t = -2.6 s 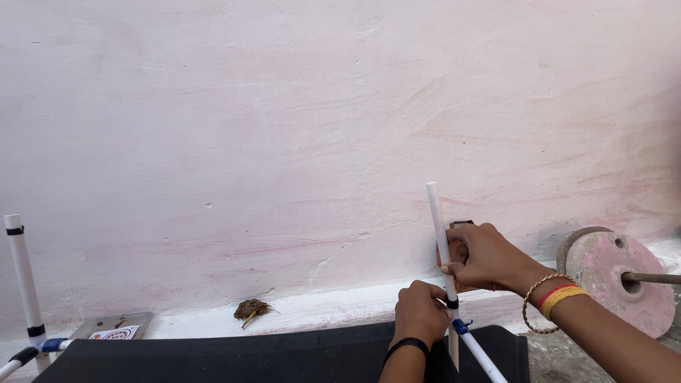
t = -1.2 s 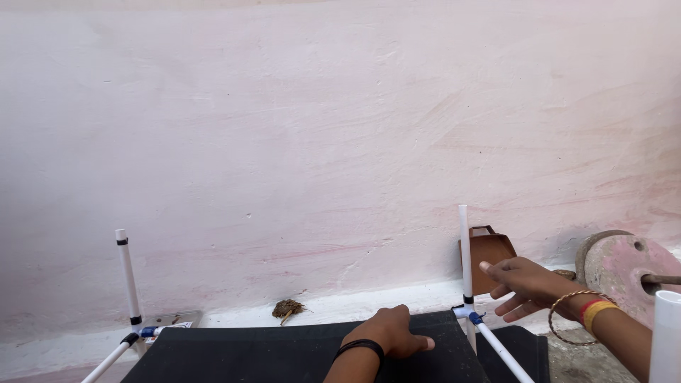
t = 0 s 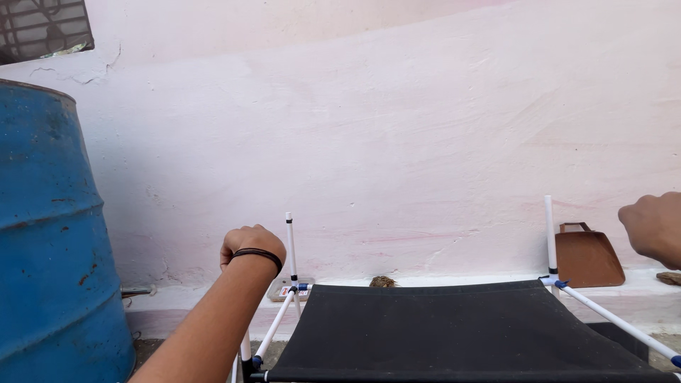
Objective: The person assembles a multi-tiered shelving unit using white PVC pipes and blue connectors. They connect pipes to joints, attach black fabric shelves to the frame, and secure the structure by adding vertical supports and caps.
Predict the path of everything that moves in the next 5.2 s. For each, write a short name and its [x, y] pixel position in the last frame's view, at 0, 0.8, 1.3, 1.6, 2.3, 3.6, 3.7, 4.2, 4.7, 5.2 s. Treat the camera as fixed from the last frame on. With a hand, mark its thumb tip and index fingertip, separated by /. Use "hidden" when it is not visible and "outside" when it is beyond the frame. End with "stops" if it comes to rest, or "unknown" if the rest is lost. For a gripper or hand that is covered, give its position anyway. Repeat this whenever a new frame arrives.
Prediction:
white connector with black and blue arms: hidden hidden hidden hidden hidden outside outside [121, 256] [259, 232] [268, 253]
left hand: [255, 269]/[249, 264] [236, 283]/[230, 277] [265, 301]/[265, 297] [291, 275]/[281, 246] [173, 312]/[181, 298] outside outside [132, 270]/[145, 256] [258, 253]/[271, 237] [253, 262]/[261, 249]
right hand: [663, 252]/[639, 234] outside [658, 277]/[652, 261] [440, 247]/[447, 214] [162, 307]/[171, 294] outside outside [128, 253]/[150, 259] [262, 251]/[279, 233] [275, 268]/[272, 251]

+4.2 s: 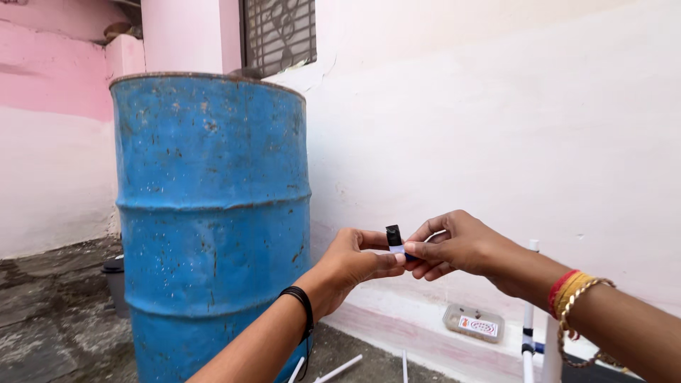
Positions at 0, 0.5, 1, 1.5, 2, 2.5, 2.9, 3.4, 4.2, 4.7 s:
white connector with black and blue arms: [397, 246] [529, 254] [538, 279] [548, 290] [550, 299] [547, 310] [541, 311] [552, 303] hidden hidden
left hand: [400, 259]/[401, 250] [524, 277]/[527, 262] [515, 284]/[512, 272] [551, 280]/[535, 262] [545, 300]/[531, 282] [546, 297]/[525, 288] [540, 297]/[523, 291] [541, 277]/[522, 272] outside outside
right hand: [404, 245]/[412, 254] [537, 275]/[544, 260] [548, 298]/[537, 278] [544, 261]/[545, 272] [565, 302]/[543, 283] [561, 317]/[542, 296] [555, 319]/[541, 296] [543, 256]/[521, 220] outside outside

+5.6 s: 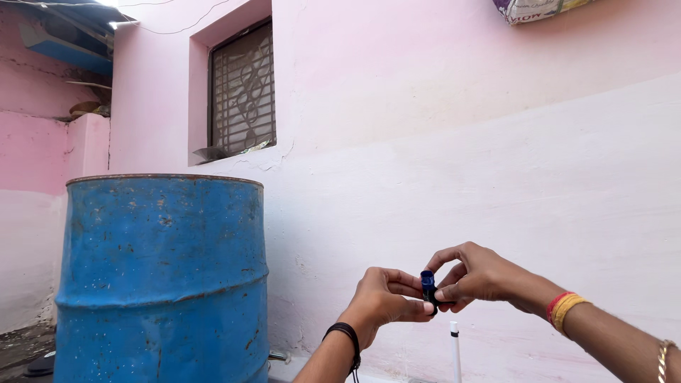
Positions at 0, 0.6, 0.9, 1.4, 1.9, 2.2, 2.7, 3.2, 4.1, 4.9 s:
black connector with a blue arm: [428, 290] [451, 298] [454, 304] [450, 308] [454, 307] [453, 307] [455, 308] [454, 314] [450, 314] [456, 319]
left hand: [429, 307]/[423, 288] [442, 307]/[442, 302] [446, 313]/[448, 309] [449, 324]/[445, 312] [444, 321]/[443, 320] [446, 329]/[446, 318] [452, 328]/[452, 321] [451, 329]/[449, 323] [455, 345]/[450, 334] [459, 348]/[454, 337]
right hand: [434, 294]/[430, 278] [455, 310]/[457, 307] [462, 320]/[464, 314] [454, 311]/[455, 308] [454, 312]/[450, 301] [458, 310]/[451, 307] [459, 308]/[455, 314] [459, 318]/[454, 315] [454, 318]/[448, 316] [453, 318]/[461, 307]

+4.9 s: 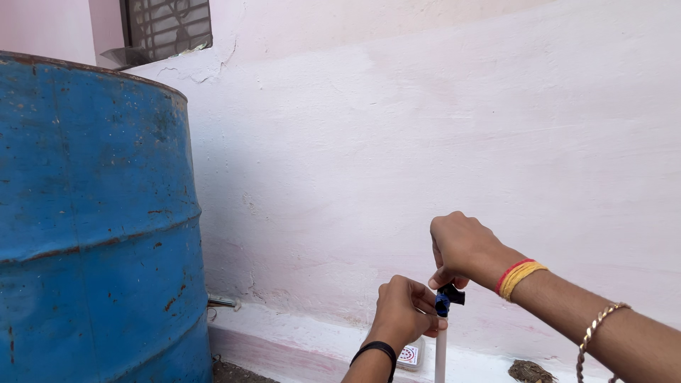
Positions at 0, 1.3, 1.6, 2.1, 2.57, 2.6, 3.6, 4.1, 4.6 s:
black connector with a blue arm: [447, 298] [438, 306] [432, 306] [452, 277] stops
left hand: [442, 321]/[436, 305] [442, 303]/[420, 278] [433, 297]/[421, 280] [258, 349]/[259, 339] outside outside outside unknown
right hand: [438, 287]/[450, 272] [440, 290]/[441, 279] [431, 290]/[438, 276] [179, 328]/[228, 306] outside outside outside unknown

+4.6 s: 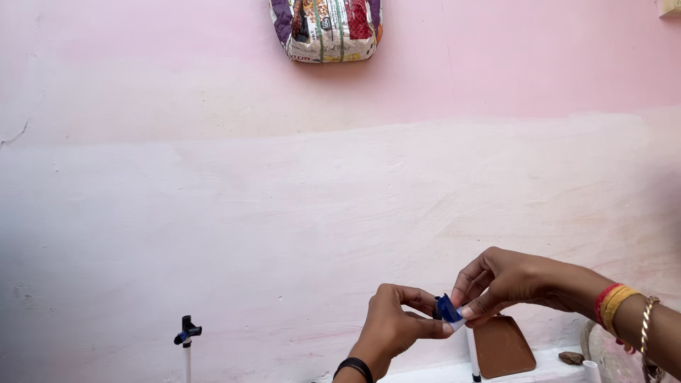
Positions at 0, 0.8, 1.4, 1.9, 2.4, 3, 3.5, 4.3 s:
white connector with blue arm and black tip: [450, 313] [524, 317] [534, 324] [532, 328] [533, 328] [537, 332] [532, 328] [532, 323]
left hand: [450, 332]/[440, 312] [530, 330]/[523, 327] [550, 352]/[527, 329] [554, 356]/[526, 325] [558, 366]/[519, 327] [563, 376]/outside [555, 375]/outside [561, 353]/[534, 288]
right hand: [456, 314]/[459, 307] [525, 324]/[518, 312] [537, 329]/[526, 314] [542, 333]/[532, 321] [542, 335]/[533, 324] [551, 341]/[541, 331] [530, 327]/[531, 322] [533, 323]/[538, 324]

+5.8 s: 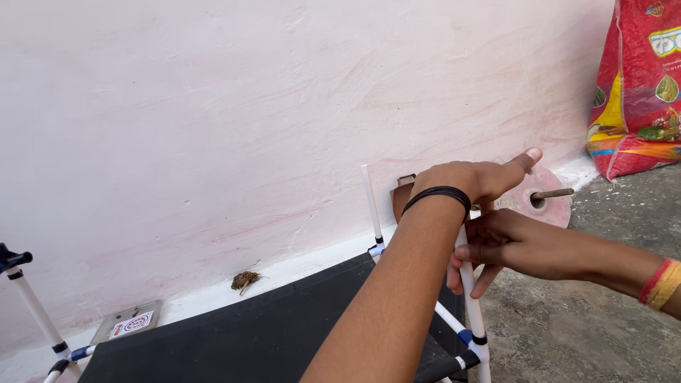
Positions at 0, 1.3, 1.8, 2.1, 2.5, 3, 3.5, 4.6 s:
white pipe rack with black fabric shelves: [261, 335] [265, 375] [251, 369] [237, 349] [220, 351] [226, 354] stops
left hand: [541, 155]/[496, 209] outside outside/[171, 376] [166, 366]/[163, 355] [151, 365]/[154, 356] outside outside outside
right hand: [451, 249]/[449, 261] [469, 298]/[468, 294] [456, 294]/[457, 285] [430, 293]/[430, 283] [395, 291]/[397, 285] [392, 277]/[406, 270] outside outside

